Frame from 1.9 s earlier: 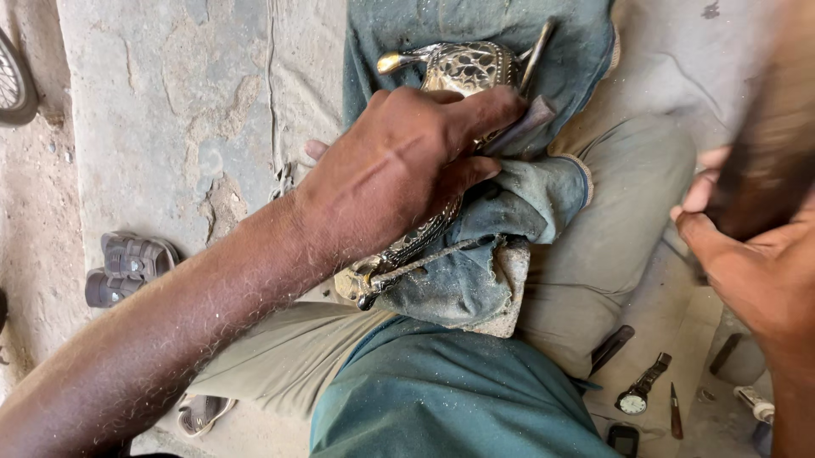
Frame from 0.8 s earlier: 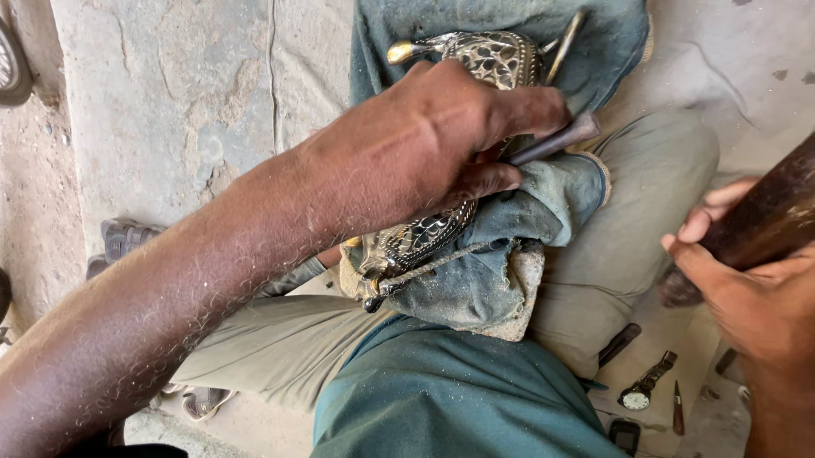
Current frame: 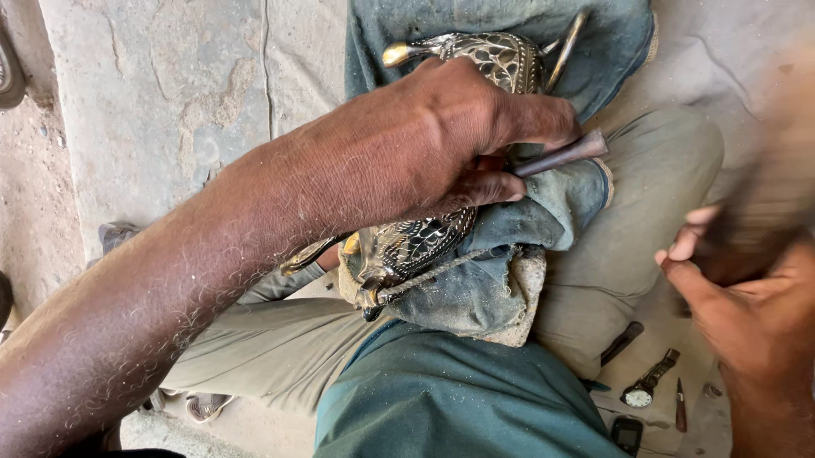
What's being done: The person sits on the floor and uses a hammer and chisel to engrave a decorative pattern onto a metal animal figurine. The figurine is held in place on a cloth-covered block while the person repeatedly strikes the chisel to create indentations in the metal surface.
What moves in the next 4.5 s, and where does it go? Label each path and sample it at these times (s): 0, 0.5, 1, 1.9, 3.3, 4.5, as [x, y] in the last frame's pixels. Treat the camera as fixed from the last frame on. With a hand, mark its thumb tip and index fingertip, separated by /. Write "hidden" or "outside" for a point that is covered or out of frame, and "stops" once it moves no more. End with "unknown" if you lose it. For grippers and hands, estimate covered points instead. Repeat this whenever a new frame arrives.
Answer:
metal chisel: [555, 158] [580, 139] [570, 161] hidden [466, 94] [494, 101]
wooden mallet stick: [768, 191] [761, 228] [724, 288] [699, 264] [724, 54] [668, 64]
left hand: [524, 195]/[587, 127] [545, 180]/[612, 117] [541, 192]/[601, 136] [603, 104]/[603, 55] [477, 139]/[462, 66] [486, 153]/[495, 76]
right hand: [668, 248]/[696, 224] [669, 266]/[696, 248] [646, 303]/[679, 270] [607, 288]/[628, 274] [813, 97]/[786, 68] [719, 138]/[732, 114]

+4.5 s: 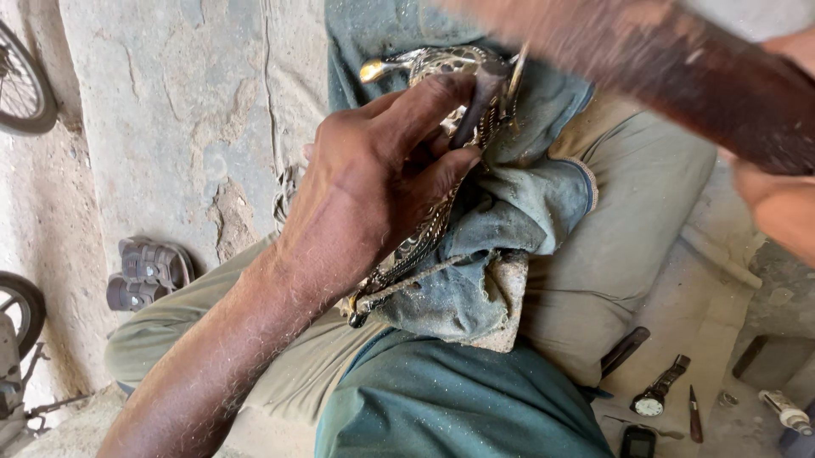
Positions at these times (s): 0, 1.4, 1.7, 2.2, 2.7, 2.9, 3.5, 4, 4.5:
metal chisel: [472, 112] [451, 116] [450, 114] [465, 119] [480, 125] [483, 125] [494, 132] [500, 139] [503, 146]
wooden mallet stick: [675, 66] hidden hidden [764, 71] [769, 86] [771, 93] [770, 115] [772, 122] [688, 122]
left hand: [468, 162]/[471, 87] [461, 163]/[442, 118] [463, 163]/[450, 90] [466, 169]/[465, 94] [475, 170]/[479, 97] [471, 179]/[478, 103] [485, 178]/[502, 104] [482, 183]/[502, 111] [489, 186]/[518, 113]
right hand: [733, 140]/[746, 114] [732, 153]/[757, 116] [725, 129]/[747, 91] [716, 145]/[738, 105] [720, 161]/[739, 124] [717, 173]/[736, 136] [697, 189]/[714, 152] [674, 213]/[680, 190] [700, 193]/[709, 183]

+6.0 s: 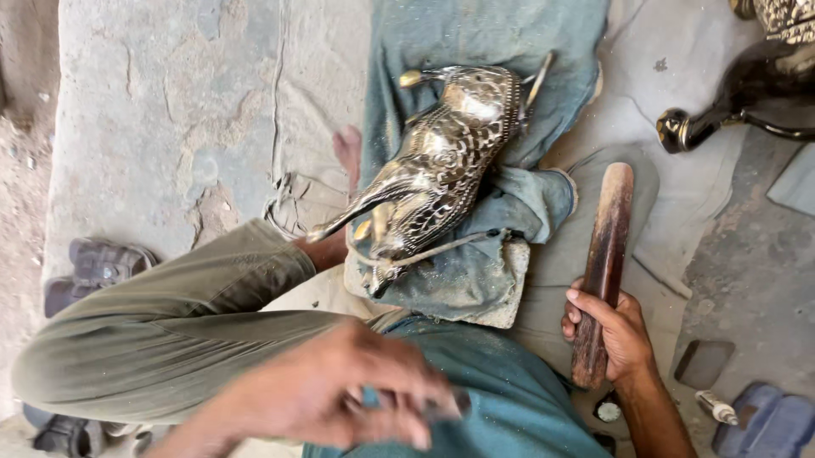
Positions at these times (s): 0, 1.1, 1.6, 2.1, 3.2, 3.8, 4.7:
metal chisel: [439, 407] [486, 205] [506, 226] [506, 224] [503, 222] [506, 226] [509, 237]
wooden mallet stick: [604, 274] [640, 305] [768, 314] [731, 253] [728, 265] outside [807, 406]
left hand: [433, 441]/[461, 413] [471, 229]/[494, 185] [478, 245]/[492, 213] [480, 246]/[501, 211] [478, 245]/[515, 207] [484, 247]/[520, 212] [479, 256]/[521, 223]
right hand: [567, 284]/[568, 279] [593, 316]/[606, 308] [640, 360]/[664, 331] [753, 327]/[752, 319] [743, 334]/[762, 328] [725, 329]/[751, 330] [724, 373]/[768, 340]

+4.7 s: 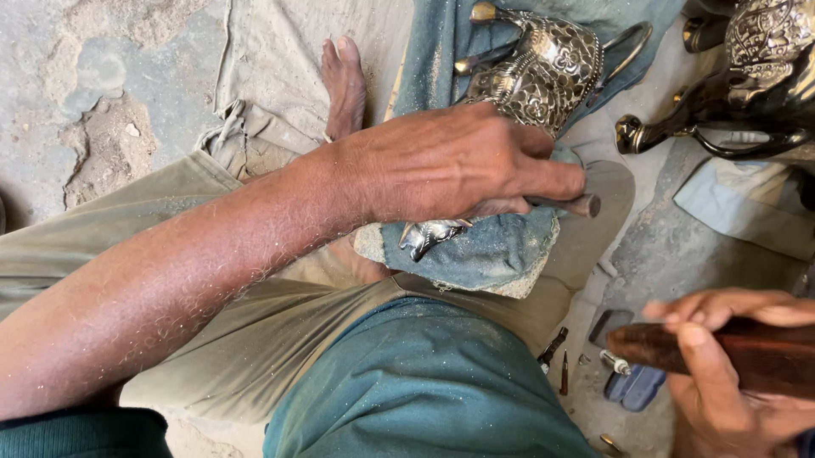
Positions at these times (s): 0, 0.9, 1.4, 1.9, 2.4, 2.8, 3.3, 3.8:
metal chisel: [563, 202] [568, 211] [566, 217] [569, 223] [572, 227] [571, 229] [576, 178] [583, 187]
wooden mallet stick: [745, 356] [755, 359] [659, 300] [674, 316] [744, 365] [744, 366] [697, 357] [764, 332]
left hand: [524, 220]/[577, 190] [535, 224]/[588, 196] [533, 227]/[598, 204] [531, 227]/[588, 206] [535, 222]/[592, 210] [532, 220]/[586, 214] [553, 205]/[609, 164] [553, 212]/[609, 174]
right hand: [683, 333]/[721, 307] [649, 342]/[681, 337] [633, 331]/[670, 330] [635, 339]/[680, 336] [627, 329]/[666, 327] [625, 342]/[664, 332] [632, 308]/[661, 292] [633, 345]/[657, 331]

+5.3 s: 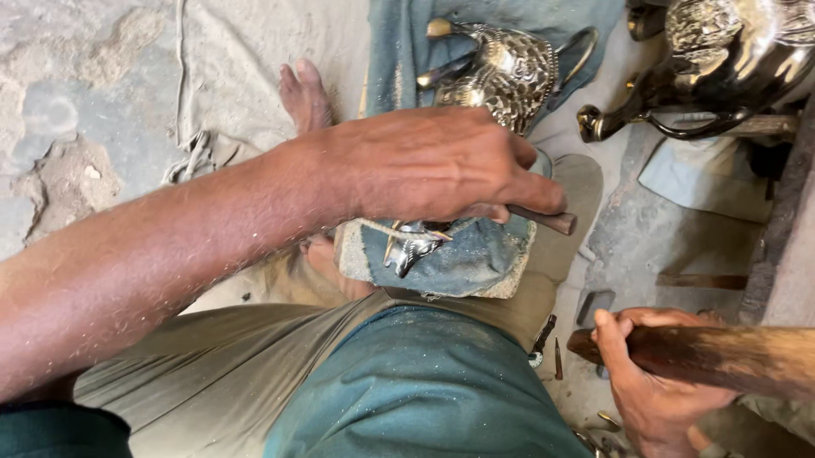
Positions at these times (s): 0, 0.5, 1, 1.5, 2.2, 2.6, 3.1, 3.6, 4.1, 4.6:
metal chisel: [540, 216] [543, 223] [548, 224] [543, 227] [567, 206] [531, 174] [533, 200] [526, 185] [529, 200] [516, 207]
wooden mallet stick: [719, 356] [708, 370] [708, 360] [704, 316] [686, 322] [691, 307] [702, 269] [698, 295] [714, 303] [689, 268]
left hand: [510, 219]/[564, 198] [515, 225]/[572, 202] [517, 212]/[563, 204] [505, 220]/[560, 212] [536, 227]/[612, 196] [517, 208]/[558, 159] [507, 217]/[549, 185] [509, 212]/[556, 172] [510, 226]/[548, 184] [493, 224]/[530, 193]
right hand: [591, 310]/[644, 297] [587, 316]/[613, 316] [603, 305]/[633, 307] [583, 323]/[612, 318] [573, 303]/[587, 305] [609, 307]/[647, 288] [639, 263]/[671, 245] [630, 274]/[662, 268] [662, 279]/[702, 266] [646, 270]/[672, 252]

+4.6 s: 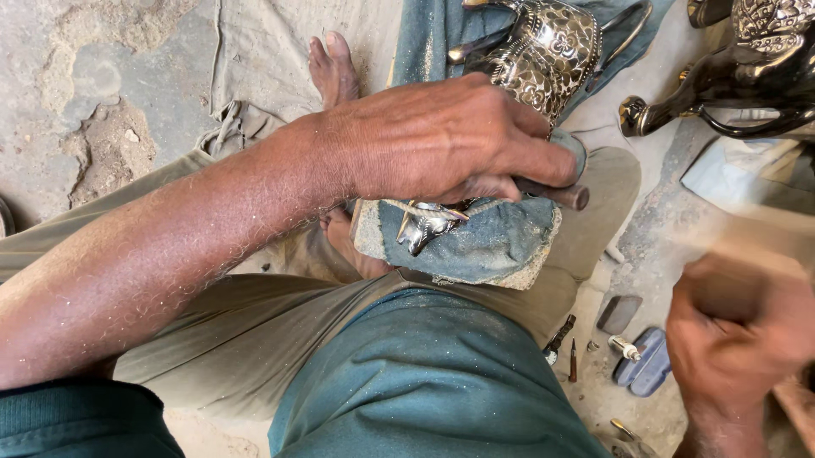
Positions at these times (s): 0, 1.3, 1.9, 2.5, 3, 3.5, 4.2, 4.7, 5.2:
metal chisel: [550, 192] [552, 142] [544, 145] [538, 151] [549, 155] [555, 158] [569, 168] [563, 176] [554, 143]
wooden mallet stick: [739, 274] [682, 178] [702, 164] [642, 181] [683, 184] [669, 194] [754, 249] [643, 213] [738, 261]
left hand: [523, 209]/[567, 178] [531, 173]/[550, 127] [514, 172]/[543, 126] [515, 179]/[546, 131] [518, 180]/[550, 134] [521, 186]/[560, 140] [534, 194]/[563, 158] [527, 192]/[556, 164] [528, 175]/[540, 135]
right hand: [687, 273]/[721, 255] [739, 262]/[742, 229] [736, 226]/[707, 204] [700, 248]/[719, 222] [685, 248]/[722, 207] [679, 235]/[703, 210] [672, 242]/[710, 214] [662, 244]/[690, 220] [713, 242]/[740, 234]

